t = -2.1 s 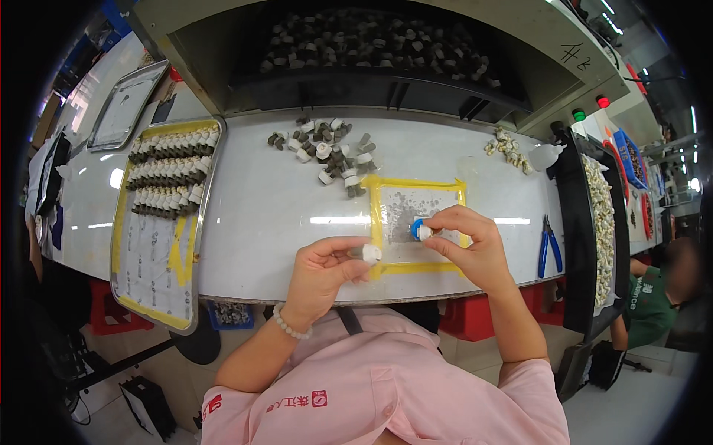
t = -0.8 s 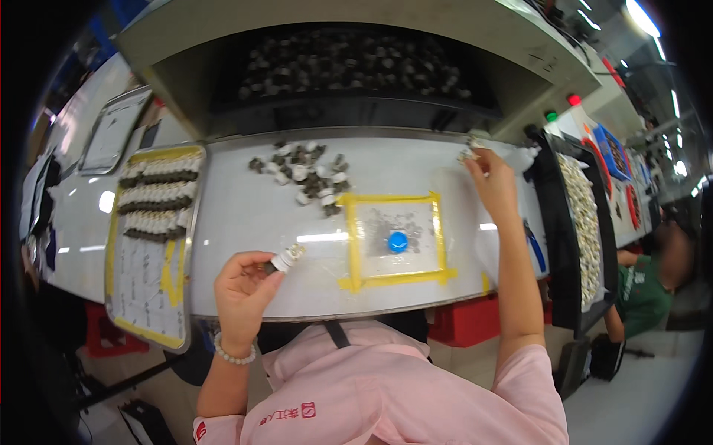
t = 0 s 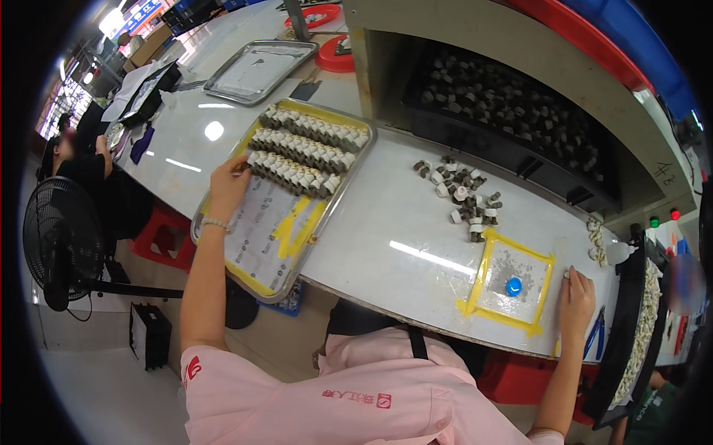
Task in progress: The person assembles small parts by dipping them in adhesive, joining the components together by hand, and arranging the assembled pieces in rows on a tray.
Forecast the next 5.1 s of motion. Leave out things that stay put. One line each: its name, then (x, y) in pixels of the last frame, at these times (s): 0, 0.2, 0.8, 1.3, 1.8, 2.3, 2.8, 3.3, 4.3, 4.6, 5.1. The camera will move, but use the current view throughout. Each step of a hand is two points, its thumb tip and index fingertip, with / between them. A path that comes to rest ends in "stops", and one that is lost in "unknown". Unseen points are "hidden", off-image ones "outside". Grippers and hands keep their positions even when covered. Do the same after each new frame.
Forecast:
white and gray plastic housing: hidden hidden (447, 217) (450, 239) (454, 274) (471, 305) (471, 309) (466, 308) (285, 210) (235, 171) (241, 162)
small white insert with brass pins: (567, 273) (561, 275) (533, 291) (514, 285) (516, 286) (505, 302) (484, 310) (477, 310) (294, 203) (243, 165) hidden
left hand: (244, 172)/(242, 159) (250, 177)/(247, 158) (449, 228)/(451, 211) (441, 246)/(445, 233) (447, 278)/(463, 264) (462, 301)/(477, 291) (460, 308)/(473, 297) (456, 309)/(465, 296) (278, 217)/(273, 204) (237, 180)/(229, 171) (235, 167)/(234, 160)
right hand: (570, 282)/(573, 270) (561, 286)/(565, 273) (534, 301)/(536, 289) (517, 295)/(519, 283) (517, 293)/(519, 282) (507, 310)/(510, 293) (486, 321)/(488, 303) (532, 295)/(535, 281) (567, 288)/(570, 277) stops

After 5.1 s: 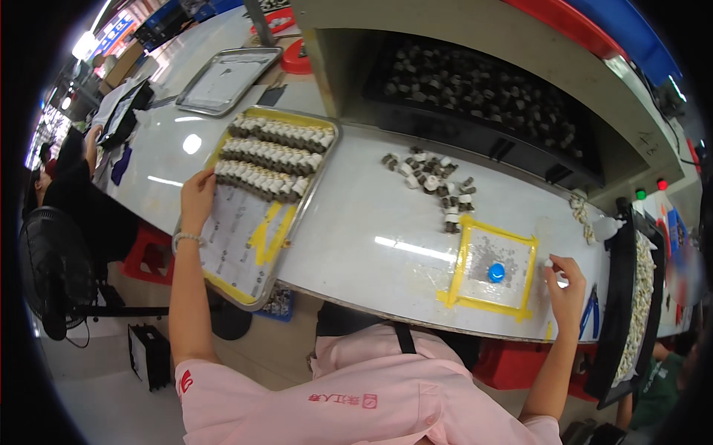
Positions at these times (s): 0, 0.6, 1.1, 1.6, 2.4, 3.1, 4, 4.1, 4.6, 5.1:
white and gray plastic housing: hidden hidden (447, 268) (449, 277) (464, 290) (310, 220) (286, 220) stops
small white insert with brass pins: (549, 264) (518, 274) (496, 272) (500, 270) (473, 291) (321, 213) (292, 209) (292, 209) hidden hidden
white and gray plastic housing: hidden hidden hidden hidden hidden hidden hidden hidden (449, 201) (445, 263)
small white insert with brass pins: hidden hidden hidden hidden hidden (592, 237) (521, 280) stops
left hand: (213, 178)/(211, 171) (455, 236)/(451, 212) (437, 278)/(446, 253) (438, 278)/(451, 262) (452, 289)/(460, 279) (309, 234)/(300, 220) (296, 225)/(291, 204) (303, 221)/(297, 198) (437, 217)/(448, 202) (437, 263)/(447, 253)
right hand: (551, 272)/(553, 260) (522, 281)/(525, 269) (502, 281)/(500, 273) (503, 281)/(504, 269) (476, 301)/(475, 282) (590, 242)/(595, 235) (517, 288)/(528, 278) (516, 289)/(527, 279) (519, 288)/(528, 281) (522, 288)/(525, 275)

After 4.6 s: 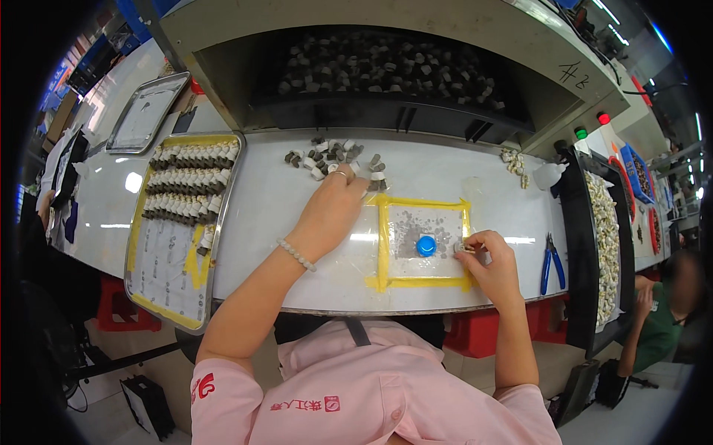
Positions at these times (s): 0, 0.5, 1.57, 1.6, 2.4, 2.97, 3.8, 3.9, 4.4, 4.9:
white and gray plastic housing: (362, 184) (362, 247) (393, 264) (394, 264) (397, 271) (179, 248) (197, 242) stops
small white insert with brass pins: (460, 248) (459, 247) (433, 247) (432, 250) (405, 270) (186, 236) (201, 232) hidden hidden hidden
white and gray plastic housing: (333, 170) (333, 170) (333, 170) (333, 170) (333, 170) (333, 170) (333, 170) (333, 170) (342, 176) (345, 228)
small white insert with brass pins: hidden hidden hidden hidden hidden (533, 179) (480, 238) (479, 238) (445, 248) (429, 244)
left hand: (355, 202)/(363, 184) (355, 250)/(366, 237) (381, 267)/(390, 251) (382, 268)/(390, 252) (383, 275)/(389, 261) (183, 260)/(173, 249) (205, 249)/(195, 239) (237, 235)/(228, 219) (343, 188)/(334, 173) (342, 237)/(342, 216)
right hand: (461, 256)/(469, 246) (462, 255)/(463, 241) (436, 258)/(434, 240) (434, 260)/(432, 241) (411, 280)/(407, 264) (528, 183)/(535, 177) (486, 247)/(483, 232) (483, 248)/(480, 232) (451, 255)/(450, 241) (435, 249)/(430, 241)

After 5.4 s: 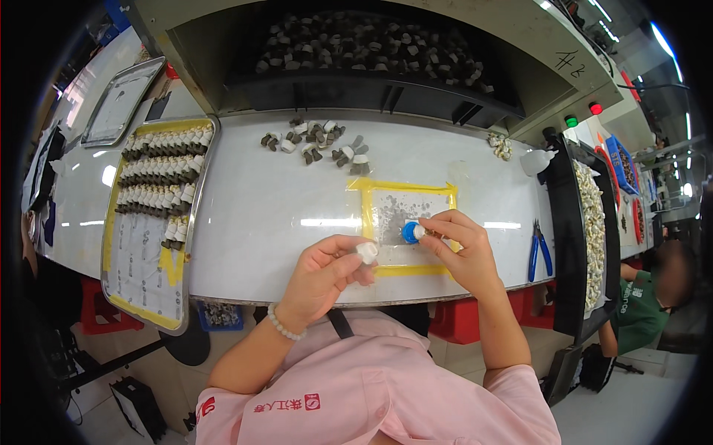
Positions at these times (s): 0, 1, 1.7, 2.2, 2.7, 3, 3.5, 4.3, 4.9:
white and gray plastic housing: (365, 253) (379, 262) (144, 249) (166, 232) stops
small white insert with brass pins: (420, 231) (389, 260) (148, 236) (169, 221) hidden hidden hidden hidden hidden
white and gray plastic housing: hidden hidden hidden hidden hidden hidden (326, 193) (369, 263) (376, 266)
small white insert with brass pins: hidden hidden (510, 160) (456, 227) (453, 225) (451, 227) (421, 231) (419, 234) (390, 262)
left hand: (353, 263)/(364, 246) (368, 266)/(374, 253) (147, 258)/(139, 252) (165, 242)/(160, 231) (163, 249)/(154, 232) (307, 181)/(295, 151) (325, 203)/(324, 184) (365, 271)/(372, 247) (368, 273)/(377, 254)
right hand: (425, 241)/(420, 222) (395, 272)/(389, 251) (513, 167)/(513, 157) (460, 238)/(460, 222) (456, 235)/(455, 220) (457, 234)/(456, 221) (430, 239)/(424, 226) (424, 243)/(420, 226) (399, 271)/(391, 252)

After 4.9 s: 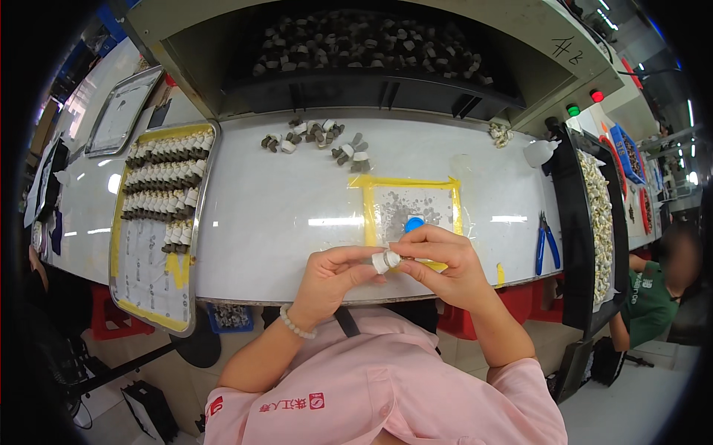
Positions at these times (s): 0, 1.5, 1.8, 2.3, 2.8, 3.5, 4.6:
white and gray plastic housing: (379, 263) (275, 240) (149, 248) (160, 242) stops
small white insert with brass pins: (392, 258) (288, 230) (150, 236) hidden hidden hidden hidden
white and gray plastic housing: hidden hidden hidden hidden (294, 132) (309, 194) (378, 260)
small white insert with brass pins: hidden (480, 181) (483, 189) (468, 199) (440, 224) (416, 226) (389, 257)
left hand: (371, 270)/(381, 251) (270, 256)/(269, 235) (154, 256)/(144, 245) (163, 247)/(154, 236) (296, 155)/(291, 130) (311, 206)/(312, 187) (375, 269)/(377, 252)
right hand: (402, 268)/(393, 249) (483, 193)/(481, 176) (482, 197)/(483, 181) (473, 208)/(469, 192) (449, 230)/(446, 214) (423, 232)/(418, 221) (396, 267)/(385, 246)

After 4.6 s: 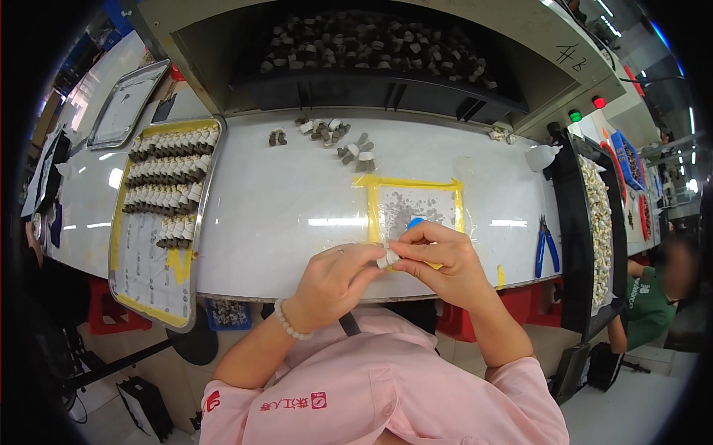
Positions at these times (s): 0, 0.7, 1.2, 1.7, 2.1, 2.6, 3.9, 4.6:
white and gray plastic housing: (381, 259) (395, 250) (238, 240) (151, 240) (159, 234) stops
small white insert with brass pins: (392, 256) (405, 250) (252, 230) (155, 231) hidden hidden hidden hidden
white and gray plastic housing: (277, 138) (277, 138) (277, 138) (277, 138) (277, 138) (276, 139) (379, 256) (379, 260)
small white insert with brass pins: hidden hidden (495, 137) (479, 172) (468, 213) (457, 218) (412, 248) (389, 259)
left hand: (377, 268)/(380, 251) (393, 265)/(390, 244) (244, 253)/(226, 233) (152, 251)/(141, 242) (161, 257)/(156, 236) (287, 141)/(271, 127) (371, 268)/(376, 243) (371, 269)/(376, 250)
right hand: (398, 266)/(389, 245) (407, 258)/(401, 241) (493, 144)/(497, 131) (482, 176)/(481, 166) (471, 221)/(467, 206) (461, 227)/(459, 213) (417, 257)/(408, 238) (397, 268)/(390, 247)

